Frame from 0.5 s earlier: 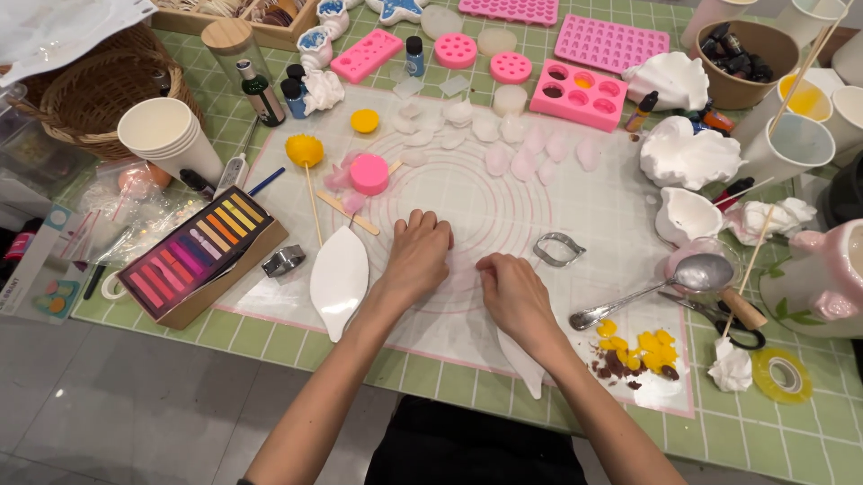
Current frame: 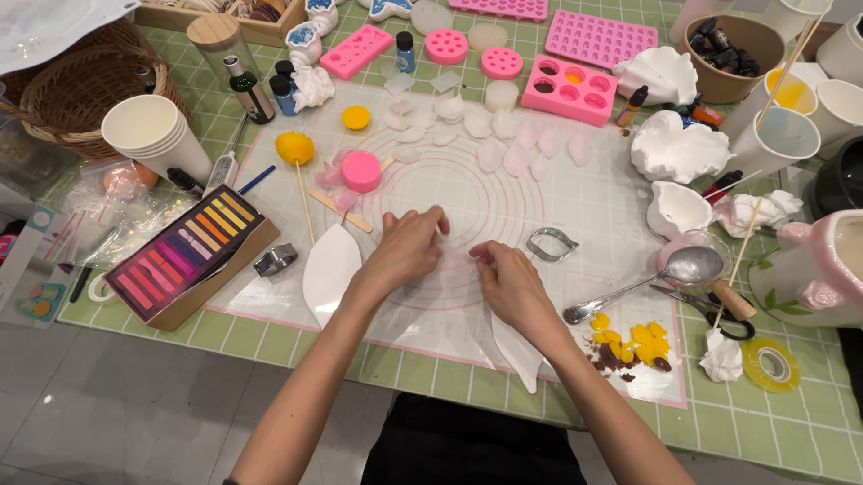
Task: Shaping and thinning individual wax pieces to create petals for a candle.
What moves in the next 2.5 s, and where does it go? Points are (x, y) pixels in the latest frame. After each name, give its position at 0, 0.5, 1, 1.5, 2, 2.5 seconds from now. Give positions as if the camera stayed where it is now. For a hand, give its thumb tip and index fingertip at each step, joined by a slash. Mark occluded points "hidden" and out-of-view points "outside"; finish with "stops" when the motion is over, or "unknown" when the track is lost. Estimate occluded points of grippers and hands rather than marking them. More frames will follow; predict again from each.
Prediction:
thin pale pink wax sheet: (456, 267) (457, 263) (597, 232) (704, 246) (752, 249) (711, 214)
left hand: (432, 251)/(441, 235) (452, 241)/(452, 236) (595, 209)/(600, 200) (702, 258)/(710, 251) (770, 226)/(773, 221) (702, 187)/(700, 184)
right hand: (483, 266)/(477, 255) (461, 260)/(461, 259) (601, 217)/(590, 210) (666, 246)/(664, 219) (797, 257)/(730, 226) outside

